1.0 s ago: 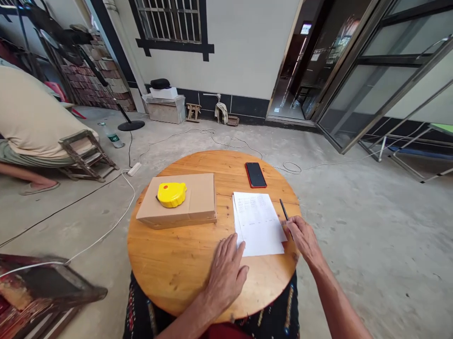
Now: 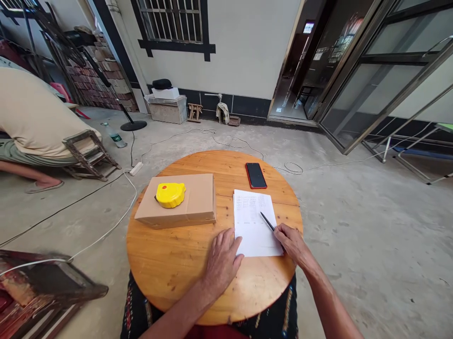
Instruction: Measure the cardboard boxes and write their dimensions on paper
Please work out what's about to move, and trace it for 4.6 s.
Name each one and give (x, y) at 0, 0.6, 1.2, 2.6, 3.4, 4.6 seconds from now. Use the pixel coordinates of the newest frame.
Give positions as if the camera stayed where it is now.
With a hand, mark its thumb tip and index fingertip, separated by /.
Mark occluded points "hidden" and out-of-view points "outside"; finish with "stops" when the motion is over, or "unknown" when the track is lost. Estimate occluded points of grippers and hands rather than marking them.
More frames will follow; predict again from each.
black pen: (270, 224) (282, 225) (293, 233) (255, 232) stops
white paper sheets: (256, 222) (256, 226) (253, 238) (245, 246) stops
left hand: (236, 254)/(242, 240) (238, 261)/(249, 244) (239, 273)/(246, 258) (236, 260)/(241, 249) stops
right hand: (276, 231)/(278, 238) (286, 232)/(283, 227) (296, 229)/(289, 231) (242, 226)/(242, 232) stops

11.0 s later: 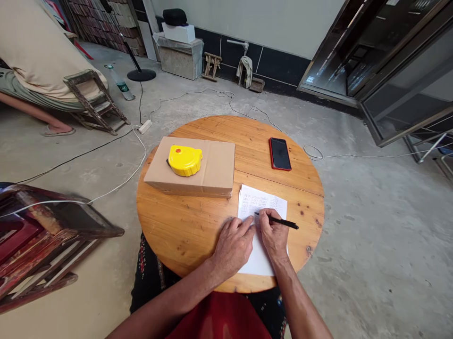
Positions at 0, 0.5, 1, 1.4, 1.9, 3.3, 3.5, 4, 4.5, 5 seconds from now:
black pen: (277, 219) (279, 221) (258, 220) (266, 203) stops
yellow tape measure: (185, 160) (185, 160) (185, 160) (185, 160) (185, 160) (185, 160) (185, 160) (181, 183) (266, 209) (278, 189)
brown cardboard box: (191, 167) (191, 167) (191, 167) (191, 167) (191, 167) (191, 167) (192, 166) (197, 179) (198, 181) (199, 190)
left hand: (251, 237)/(257, 228) (250, 237)/(257, 229) (250, 236)/(255, 232) (247, 237)/(255, 234) (247, 248)/(254, 235) (134, 184)/(128, 170) (154, 168)/(156, 156) (160, 196)/(158, 180) (161, 193)/(161, 179) (158, 206)/(157, 184)
right hand: (263, 212)/(260, 217) (265, 210)/(263, 210) (272, 221)/(258, 207) (286, 250)/(281, 239) (286, 243)/(285, 233) (235, 180)/(231, 172) (183, 174)/(197, 143) (167, 202)/(187, 172) (294, 213)/(257, 201) (302, 193)/(278, 174)

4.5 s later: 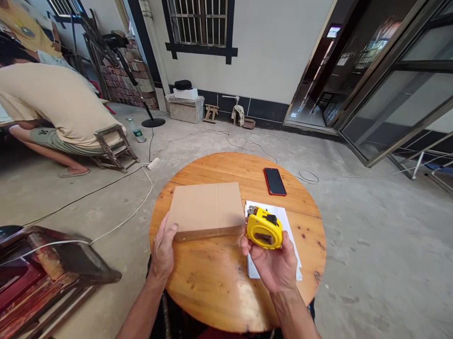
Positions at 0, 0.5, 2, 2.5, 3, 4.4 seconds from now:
yellow tape measure: (264, 229) (272, 211) (256, 336) (249, 332) hidden (269, 202)
brown cardboard box: (207, 210) (208, 218) (210, 229) stops
left hand: (175, 222)/(174, 210) (173, 235)/(171, 215) unknown
right hand: (284, 229)/(256, 222) (289, 213)/(270, 199) outside/(246, 300) (268, 333)/(242, 315) unknown

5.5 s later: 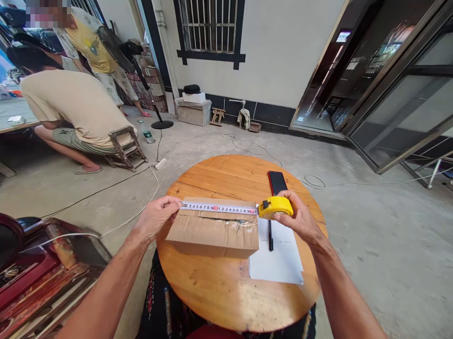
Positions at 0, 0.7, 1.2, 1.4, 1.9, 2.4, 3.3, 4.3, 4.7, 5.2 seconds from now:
yellow tape measure: (276, 207) (274, 209) (270, 211) (274, 211) (275, 208) (272, 206) (284, 210) (312, 281) (295, 295) (271, 286)
brown cardboard box: (214, 229) (214, 229) (214, 229) (214, 229) (214, 229) (214, 229) (216, 225) (216, 217) (215, 215) (212, 214)
left hand: (185, 202)/(183, 207) (184, 202)/(182, 207) (185, 202)/(183, 203) (185, 201)/(183, 200) (185, 200)/(185, 198) (181, 202)/(183, 197) (185, 238)/(184, 225) (193, 239)/(187, 229) (195, 237)/(188, 229) (202, 236)/(193, 230)
right hand: (274, 214)/(278, 202) (287, 213)/(270, 212) (279, 213)/(269, 213) (283, 213)/(268, 213) (272, 217)/(268, 216) (272, 214)/(269, 216) (272, 216)/(271, 217) (285, 259)/(290, 261) (281, 279)/(281, 280) (273, 291)/(268, 281)

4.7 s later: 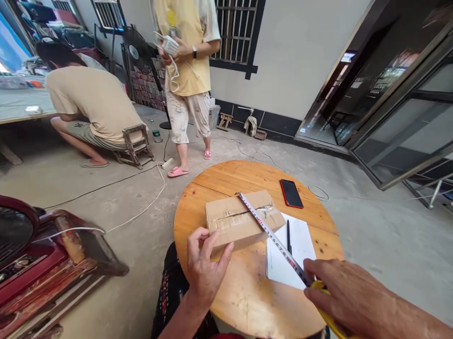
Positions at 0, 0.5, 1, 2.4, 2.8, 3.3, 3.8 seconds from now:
yellow tape measure: (328, 304) (305, 293) hidden (303, 284) (294, 273) (281, 251) (274, 275)
brown cardboard box: (243, 219) (239, 218) (239, 218) (235, 217) (234, 194) (235, 212) (225, 220)
left hand: (225, 239)/(220, 231) (230, 239)/(223, 232) (232, 240)/(224, 234) (227, 230)/(219, 222) (216, 179)/(213, 173) (217, 195)/(218, 191) (198, 249)/(190, 233)
right hand: (312, 287)/(310, 288) (311, 298)/(299, 289) unknown

